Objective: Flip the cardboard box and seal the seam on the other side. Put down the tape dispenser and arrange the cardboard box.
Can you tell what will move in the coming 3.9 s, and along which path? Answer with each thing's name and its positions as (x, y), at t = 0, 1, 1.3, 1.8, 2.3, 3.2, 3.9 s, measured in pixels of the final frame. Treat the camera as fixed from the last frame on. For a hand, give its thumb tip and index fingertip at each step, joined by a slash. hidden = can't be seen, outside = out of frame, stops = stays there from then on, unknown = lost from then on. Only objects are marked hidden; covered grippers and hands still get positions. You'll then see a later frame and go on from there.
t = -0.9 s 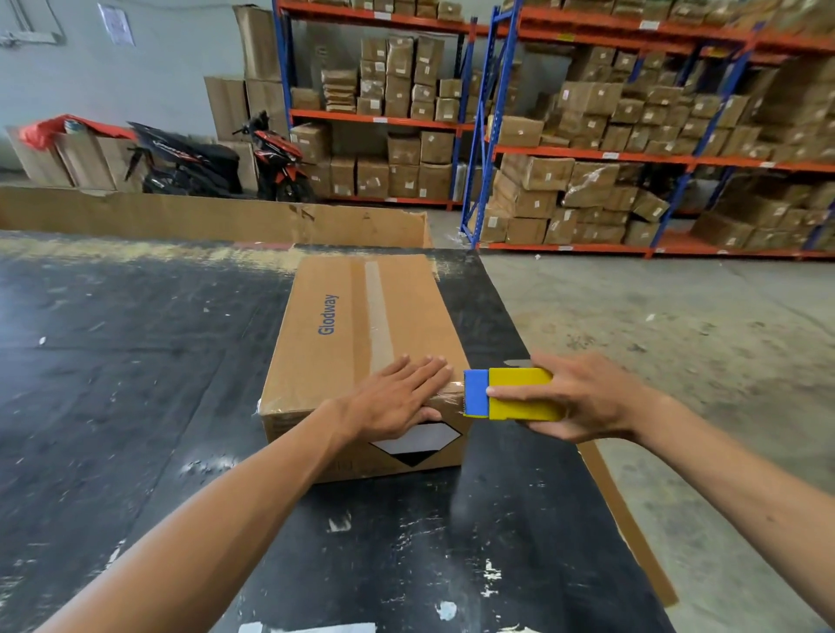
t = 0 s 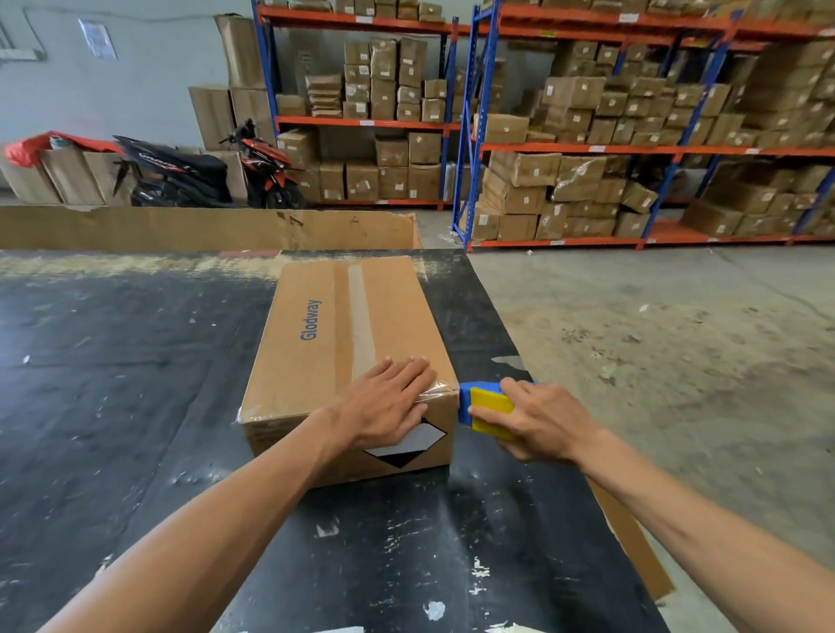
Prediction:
Glodway cardboard box: (350, 363) (349, 362) (345, 362) (360, 364) (353, 362) (338, 350) (337, 354)
yellow and blue tape dispenser: (491, 410) (512, 438) (508, 439) (499, 454) stops
left hand: (429, 404)/(430, 368) (463, 378)/(443, 348) (460, 375)/(438, 345) (381, 422)/(379, 370) (292, 375)/(257, 351) (274, 371)/(245, 342) (286, 377)/(250, 343)
right hand: (504, 436)/(478, 406) (523, 417)/(535, 449) (512, 414)/(534, 419) (426, 384)/(396, 344) (393, 372)/(392, 336) (410, 360)/(427, 325) (398, 370)/(418, 328)

